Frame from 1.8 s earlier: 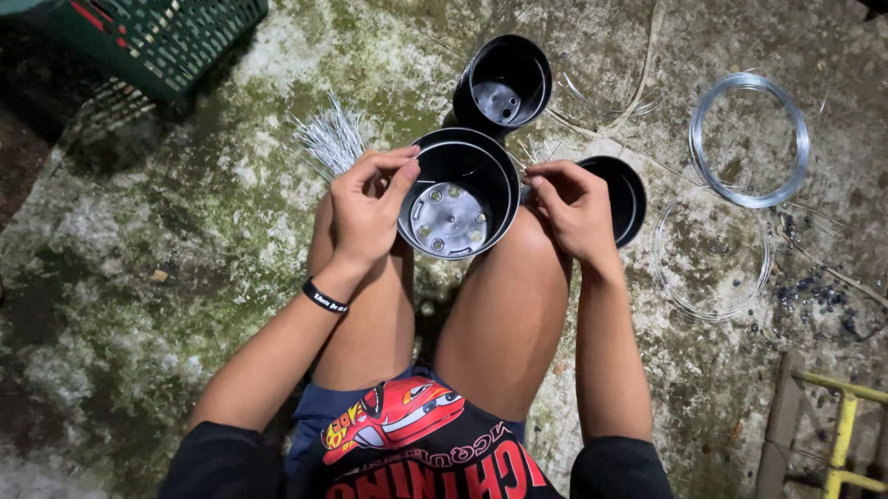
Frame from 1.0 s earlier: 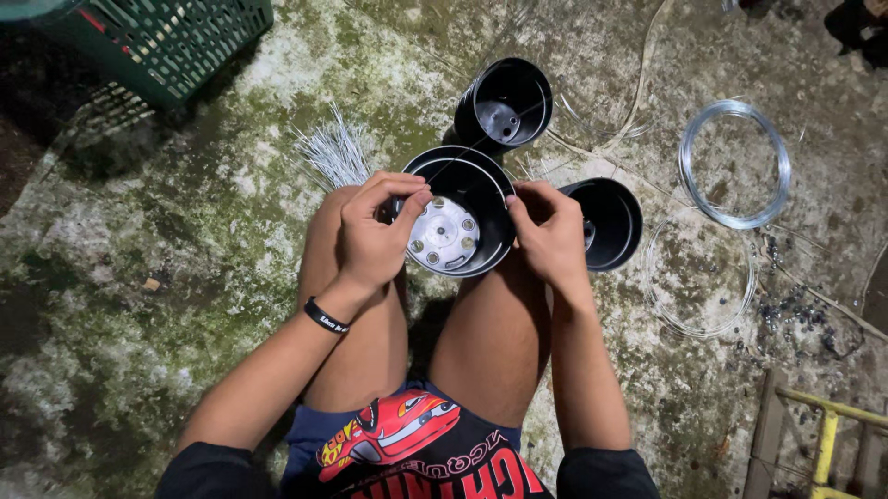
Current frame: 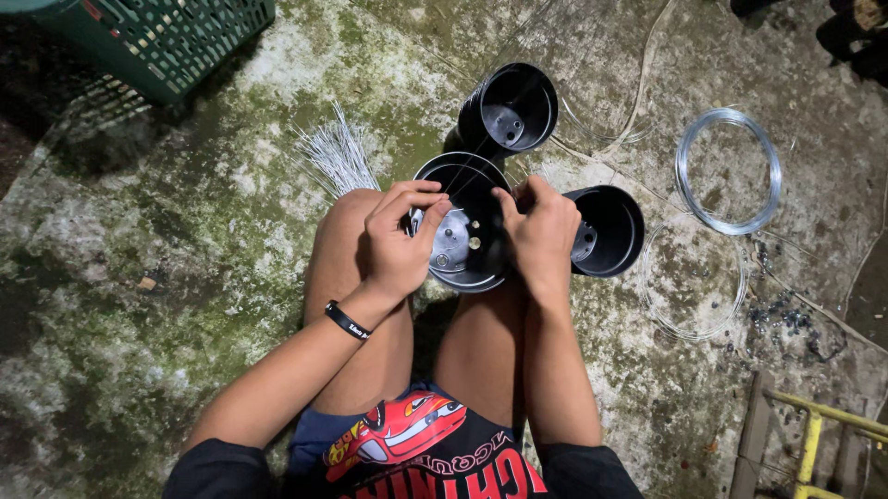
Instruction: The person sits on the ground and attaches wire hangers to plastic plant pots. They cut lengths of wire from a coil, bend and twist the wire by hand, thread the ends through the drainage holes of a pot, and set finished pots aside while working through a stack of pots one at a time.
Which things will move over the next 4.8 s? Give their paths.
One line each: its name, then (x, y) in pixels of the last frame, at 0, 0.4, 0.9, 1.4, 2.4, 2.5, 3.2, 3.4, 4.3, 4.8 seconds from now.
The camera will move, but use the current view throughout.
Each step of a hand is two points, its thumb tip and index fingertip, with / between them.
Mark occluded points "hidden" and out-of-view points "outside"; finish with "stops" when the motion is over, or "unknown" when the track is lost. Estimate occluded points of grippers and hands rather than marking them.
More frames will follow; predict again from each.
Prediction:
black plastic plant pot: (462, 223) (463, 215) (463, 204) (468, 211) (481, 199) (485, 198) (481, 205) (479, 202) (452, 208) (460, 207)
twisted wire hanger: (494, 136) (491, 109) (469, 91) (497, 62) (491, 88) (495, 88) (494, 85) (499, 78) (468, 78) (492, 99)
left hand: (447, 205)/(442, 199) (427, 193)/(426, 188) (391, 162)/(391, 155) (434, 191)/(427, 176) (434, 190)/(425, 175) (432, 190)/(423, 176) (434, 188)/(428, 179) (433, 186)/(432, 171) (453, 229)/(443, 212) (453, 236)/(454, 222)
right hand: (495, 188)/(522, 200) (498, 190)/(532, 186) (419, 242)/(414, 217) (502, 231)/(508, 209) (489, 244)/(493, 226) (483, 246)/(488, 231) (474, 250)/(477, 231) (478, 245)/(482, 231) (469, 245)/(474, 220) (465, 248)/(470, 232)

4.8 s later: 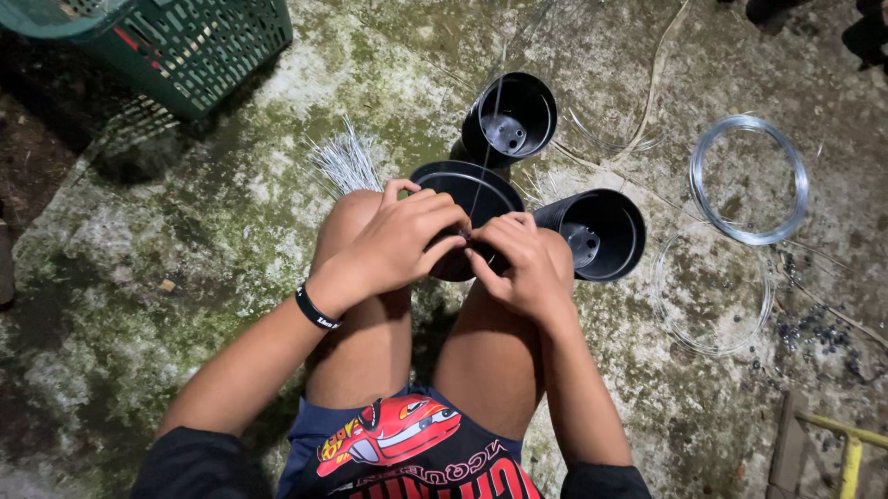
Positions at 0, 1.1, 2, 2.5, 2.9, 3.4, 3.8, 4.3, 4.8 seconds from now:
black plastic plant pot: (466, 216) (465, 213) (462, 215) (464, 215) (467, 216) (488, 184) (508, 169) (508, 161) (510, 234)
twisted wire hanger: (497, 111) (479, 109) (504, 102) (507, 99) (488, 107) (486, 84) (522, 77) (517, 56) (531, 58)
left hand: (459, 244)/(460, 231) (458, 239)/(460, 232) (463, 239)/(465, 229) (452, 242)/(458, 220) (455, 244)/(465, 233) (455, 199)/(447, 192) (457, 183)/(439, 154) (457, 170)/(445, 161) (435, 188)/(453, 167)
right hand: (471, 256)/(475, 241) (470, 222)/(474, 219) (479, 208)/(486, 211) (474, 210)/(479, 213) (487, 259)/(488, 226) (480, 237)/(485, 227) (481, 224)/(478, 219) (483, 216)/(489, 204) (594, 238)/(569, 214)

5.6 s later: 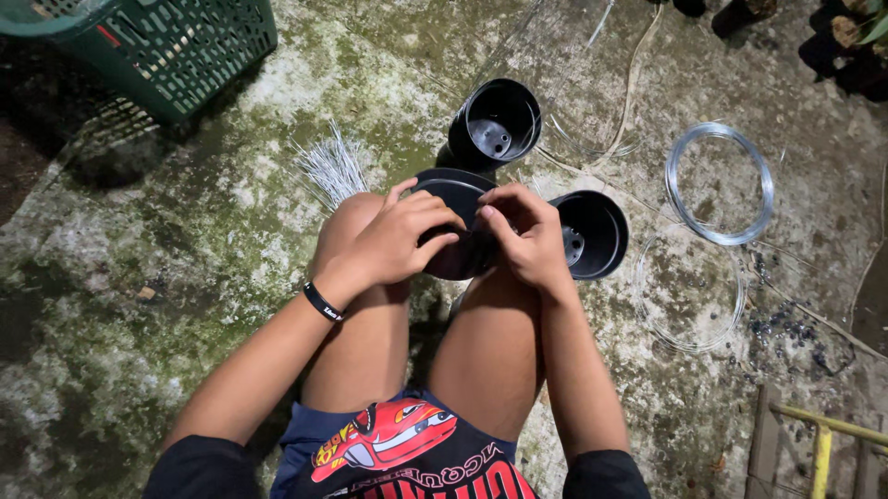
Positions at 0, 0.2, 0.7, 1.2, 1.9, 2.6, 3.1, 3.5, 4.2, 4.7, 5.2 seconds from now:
black plastic plant pot: (457, 222) (455, 223) (454, 224) (450, 222) (460, 224) (494, 158) (500, 160) (449, 199) (486, 219) (484, 211) (472, 209)
twisted wire hanger: (555, 91) (555, 94) (543, 109) (533, 114) (511, 102) (511, 97) (499, 99) (467, 111) (474, 103) stops
left hand: (452, 241)/(457, 230) (460, 240)/(459, 226) (469, 235)/(466, 225) (449, 247)/(473, 239) (460, 236)/(459, 225) (448, 180)/(434, 156) (449, 170)/(447, 152) (403, 178)/(417, 171) (431, 138)/(448, 146) (427, 163)/(434, 163) (441, 165)/(444, 161)
right hand: (485, 210)/(483, 204) (490, 207)/(491, 203) (490, 203)/(490, 202) (483, 200)/(483, 203) (486, 249)/(484, 224) (476, 219)/(472, 209) (470, 213)/(468, 209) (510, 252)/(491, 218) (508, 277)/(505, 264) (495, 268)/(489, 251) (485, 271)/(473, 249)

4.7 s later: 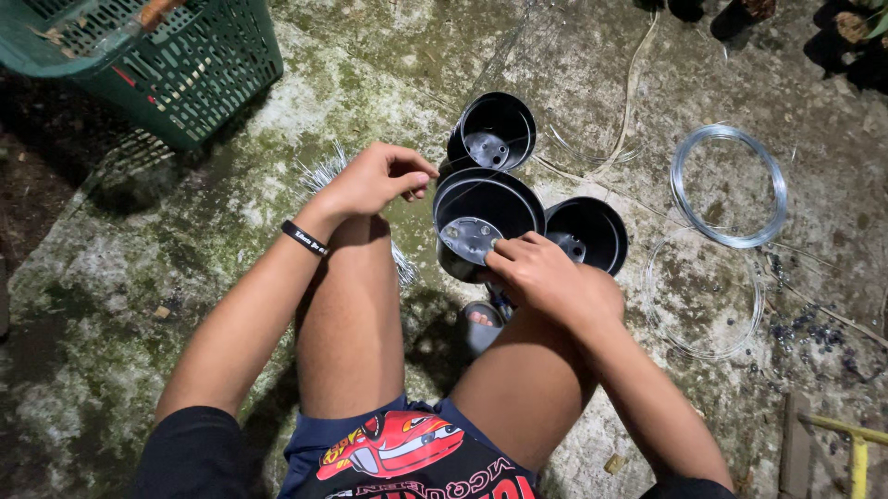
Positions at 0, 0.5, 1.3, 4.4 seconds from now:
black plastic plant pot: (487, 223) (475, 222) (460, 241) (505, 147)
twisted wire hanger: (465, 118) (472, 117) (502, 86) (468, 129)
left hand: (429, 178)/(436, 178) (442, 180)/(446, 176) (497, 34)/(519, 56) (451, 137)/(441, 119)
right hand: (500, 279)/(493, 262) (491, 282)/(478, 260) (463, 292)/(460, 282) (493, 192)/(501, 165)

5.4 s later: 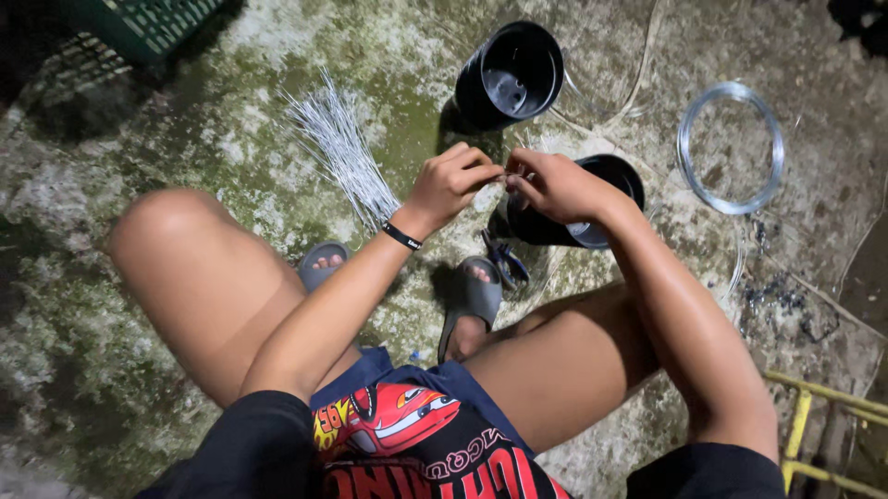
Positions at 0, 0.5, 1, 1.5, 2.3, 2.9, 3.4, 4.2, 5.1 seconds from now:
twisted wire hanger: (512, 7) outside stops
twisted wire hanger: (505, 175) (496, 97) (473, 112) (436, 70) (414, 58) (416, 52) (471, 128) (445, 97) (443, 97)
left hand: (482, 182)/(498, 169) (476, 96)/(475, 77) (467, 103)/(473, 106) (434, 58)/(439, 65) outside outside (457, 92)/(461, 91) (437, 90)/(441, 86) (435, 88)/(436, 85)
right hand: (511, 182)/(513, 174) (516, 111)/(512, 123) (492, 145)/(494, 138) (489, 156)/(483, 141) (582, 173)/(571, 187) (630, 166)/(591, 170) (503, 144)/(496, 124) (448, 110)/(442, 112) (446, 108)/(440, 114)

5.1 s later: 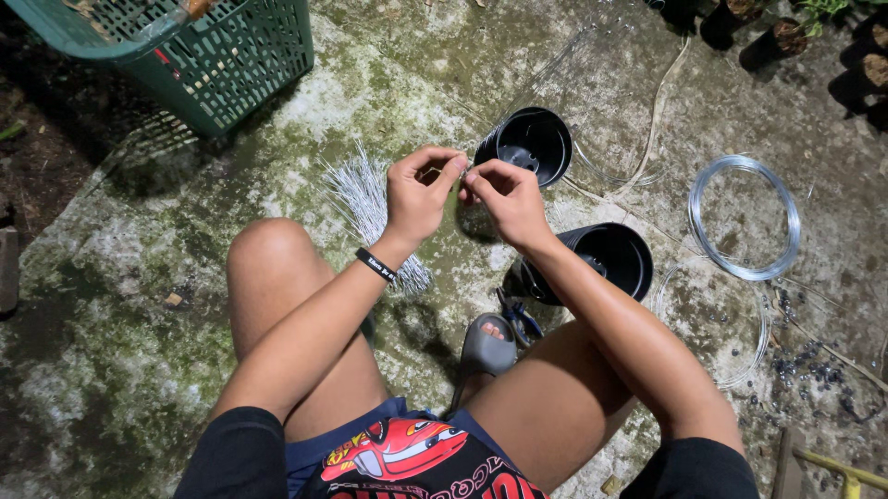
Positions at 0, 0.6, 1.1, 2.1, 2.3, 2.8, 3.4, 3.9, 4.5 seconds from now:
twisted wire hanger: (468, 168) (495, 168) (538, 159) (499, 163) (463, 160) (481, 186) (480, 194) stops
left hand: (461, 161)/(462, 159) (475, 190)/(492, 171) (512, 237)/(513, 212) (444, 152)/(434, 113) (434, 146)/(418, 102) (476, 191)/(477, 177) stops
right hand: (470, 177)/(465, 182) (485, 168)/(478, 168) (550, 128)/(543, 127) (608, 189)/(601, 198) (568, 209)/(565, 220) (485, 212)/(484, 204) (484, 215)/(480, 212) (488, 208)/(489, 205) (485, 218)/(486, 227)

